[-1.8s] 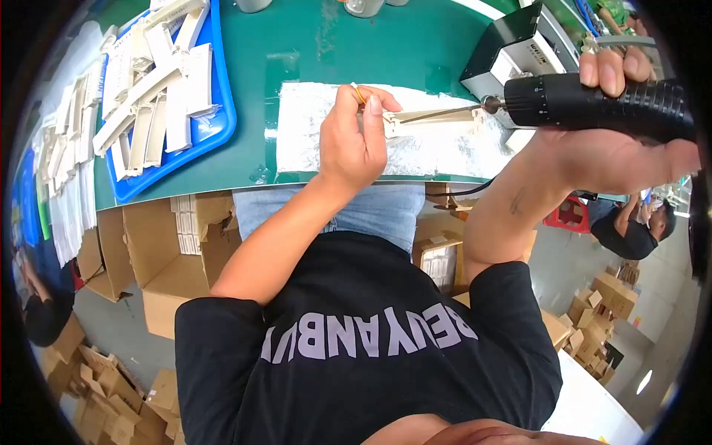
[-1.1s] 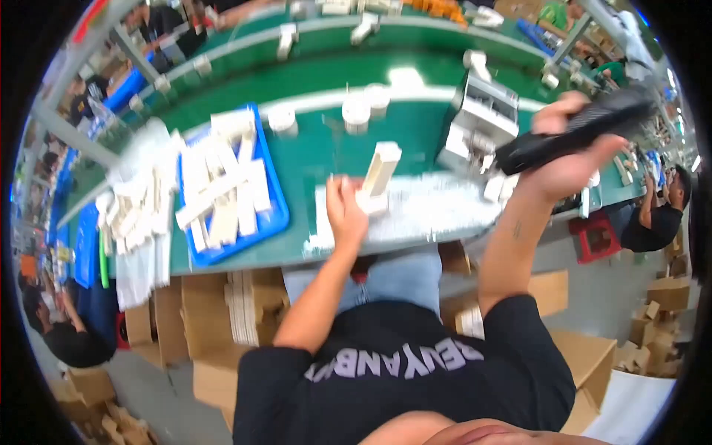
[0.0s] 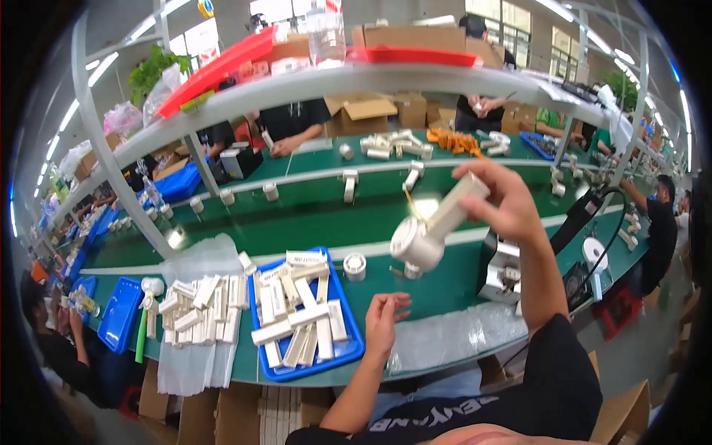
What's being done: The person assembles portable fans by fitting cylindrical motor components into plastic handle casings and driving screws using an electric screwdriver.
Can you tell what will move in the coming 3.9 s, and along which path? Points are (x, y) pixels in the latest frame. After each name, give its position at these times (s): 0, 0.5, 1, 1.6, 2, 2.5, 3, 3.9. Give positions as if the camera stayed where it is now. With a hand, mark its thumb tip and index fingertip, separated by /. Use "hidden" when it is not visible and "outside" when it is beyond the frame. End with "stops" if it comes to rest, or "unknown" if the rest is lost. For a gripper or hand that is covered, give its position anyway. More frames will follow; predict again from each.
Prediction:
assembled white handheld fan: (436, 225) (419, 186) (376, 209) stops
bunch of white handle casings: (531, 287) (531, 287) (531, 287) (538, 289) (530, 284) (488, 150) hidden hidden
bunch of white handle casings: (545, 290) (545, 290) (545, 290) (547, 287) (541, 281) (538, 281) (546, 284) (449, 14)
left hand: (392, 298)/(399, 300) (422, 333)/(421, 332) (407, 340)/(408, 339) (525, 329)/(533, 311) (517, 317)/(516, 313) (497, 191)/(500, 184) (407, 16)/outside (440, 346)/(444, 339)
right hand: (464, 204)/(460, 177) (429, 184)/(435, 185) (440, 320)/(421, 292) (534, 301)/(539, 289) (531, 298)/(533, 292) (534, 302)/(539, 290) (538, 301)/(545, 294) (460, 24)/(462, 15)

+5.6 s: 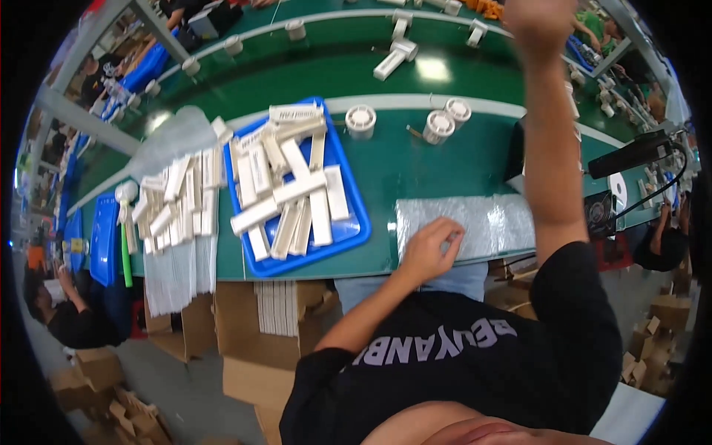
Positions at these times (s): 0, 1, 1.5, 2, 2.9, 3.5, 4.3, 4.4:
white cylindrical fan motor: (360, 120) (408, 231) (410, 262) (441, 227) (458, 231) (461, 232) (455, 234) (453, 237)
white plastic handle casing: hidden hidden (348, 146) (530, 229) (491, 222) (488, 223) (479, 216) (485, 222)
left hand: (458, 238)/(460, 235) (397, 234)/(407, 204) (414, 259)/(412, 243) (465, 233)/(463, 219) (477, 242)/(463, 214) (481, 242)/(462, 217) (477, 242)/(453, 216) (469, 248)/(456, 225)
right hand: outside (369, 170)/(361, 161) (350, 171)/(343, 148) (525, 242)/(519, 213) (480, 239)/(488, 211) (479, 238)/(484, 210) (471, 237)/(472, 209) (477, 241)/(477, 216)

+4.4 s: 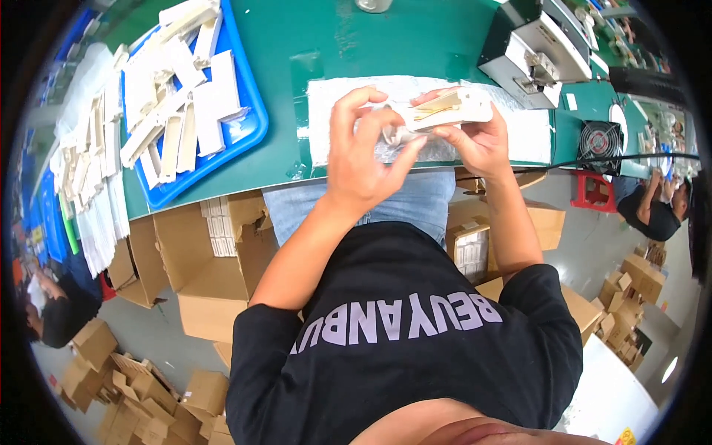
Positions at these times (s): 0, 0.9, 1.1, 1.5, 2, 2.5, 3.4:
black electric screwdriver: (649, 85) (668, 138) (617, 57) (635, 70) (620, 68) (603, 74) (592, 82)
white cylindrical fan motor: (397, 126) (425, 120) (428, 126) (432, 123) (429, 124) (434, 123) (442, 120)
white plastic handle casing: (448, 109) (447, 95) (452, 102) (462, 102) (462, 100) (470, 98) (479, 99)
left hand: (422, 144)/(399, 108) (419, 95)/(417, 99) (417, 101)/(416, 105) (425, 99)/(422, 102) (425, 100)/(423, 101) (424, 95)/(422, 97) (431, 98)/(427, 100)

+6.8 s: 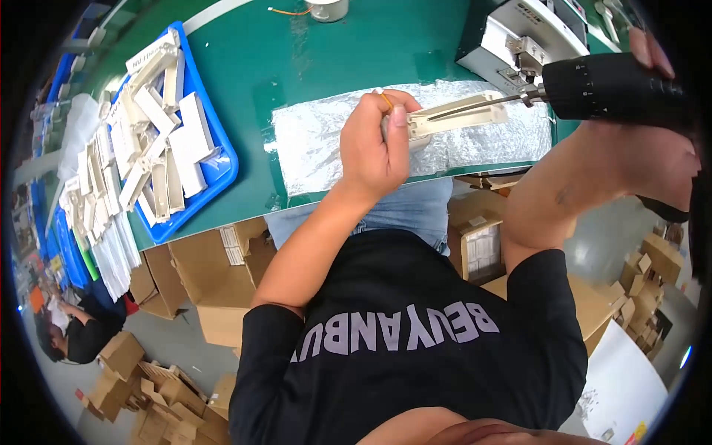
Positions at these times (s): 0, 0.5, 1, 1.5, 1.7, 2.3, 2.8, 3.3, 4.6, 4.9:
white cylindrical fan motor: (415, 136) (419, 135) (406, 129) (392, 124) (392, 133) outside outside outside stops
white plastic handle casing: (458, 115) (470, 119) (482, 114) (437, 65) (456, 85) outside outside outside stops
white cylindrical fan motor: hidden hidden hidden hidden hidden outside outside outside (292, 199) (308, 166)
white plastic handle casing: (152, 69) (152, 69) (152, 69) (152, 69) (152, 69) (152, 69) (152, 69) (152, 69) (294, 48) (378, 73)
left hand: (401, 108)/(402, 112) (407, 112)/(403, 117) (408, 106)/(409, 106) (359, 82)/(362, 91) (373, 84)/(375, 91) (319, 159)/(318, 145) (334, 177)/(329, 158) (322, 165)/(303, 132) (255, 214)/(284, 142) (268, 157)/(322, 123)

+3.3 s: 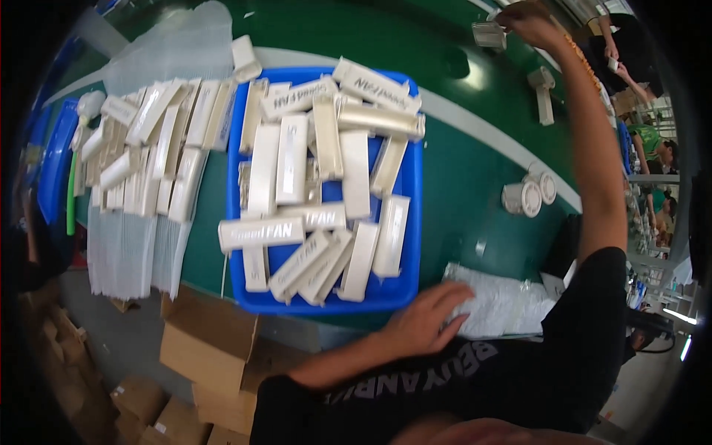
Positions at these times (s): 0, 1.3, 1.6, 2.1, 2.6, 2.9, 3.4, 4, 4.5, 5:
white cylindrical fan motor: (489, 34) (426, 328) (453, 312) (470, 321) (470, 325) (438, 306) (456, 327) (475, 348) (482, 368) (461, 320)
white plastic handle casing: (378, 120) (507, 234) (506, 258) (528, 334) (495, 378) (482, 370) (532, 368) (513, 335) (534, 380) (515, 319)
left hand: (465, 317)/(471, 293) (427, 344)/(442, 283) (467, 314)/(475, 286) (476, 318)/(480, 296) (476, 319)/(473, 303) (448, 315)/(454, 288) (501, 340)/(503, 297) (495, 349)/(489, 332) (478, 369)/(485, 359) (460, 332)/(478, 303)
right hand: (506, 21)/(507, 21) (530, 260)/(510, 233) (517, 280)/(521, 253) (519, 345)/(547, 335) (485, 384)/(513, 387) (491, 382)/(516, 377) (521, 389)/(542, 381) (512, 355)/(522, 344) (517, 391)/(547, 376) (504, 357)/(521, 336)

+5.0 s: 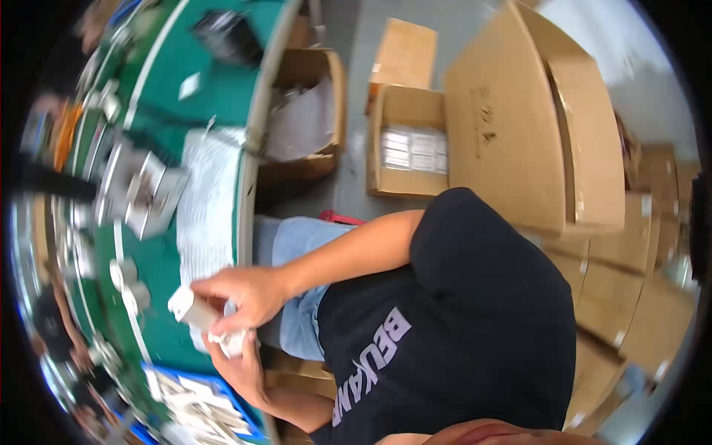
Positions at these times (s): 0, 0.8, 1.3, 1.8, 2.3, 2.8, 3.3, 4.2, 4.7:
white cylindrical fan motor: (230, 339) (219, 338) (219, 325) (221, 321) (220, 311) (221, 307) (228, 311) (211, 313) (217, 311)
white plastic handle casing: (196, 310) (197, 314) (215, 282) (204, 303) (189, 317) (190, 326) (205, 328) (200, 301) (200, 287)
left hand: (243, 333)/(214, 321) (231, 327)/(198, 321) (240, 310)/(204, 311) (239, 302)/(202, 311) (235, 297)/(197, 307) (234, 296)/(200, 305) (222, 294)/(202, 302) (223, 302)/(190, 314) (223, 312)/(209, 306)
right hand: (222, 336)/(199, 315) (225, 339)/(203, 315) (234, 310)/(214, 299) (224, 315)/(191, 310) (210, 319)/(170, 320) (210, 321)/(174, 333) (221, 328)/(197, 328) (219, 311)/(198, 305) (219, 300)/(199, 293)

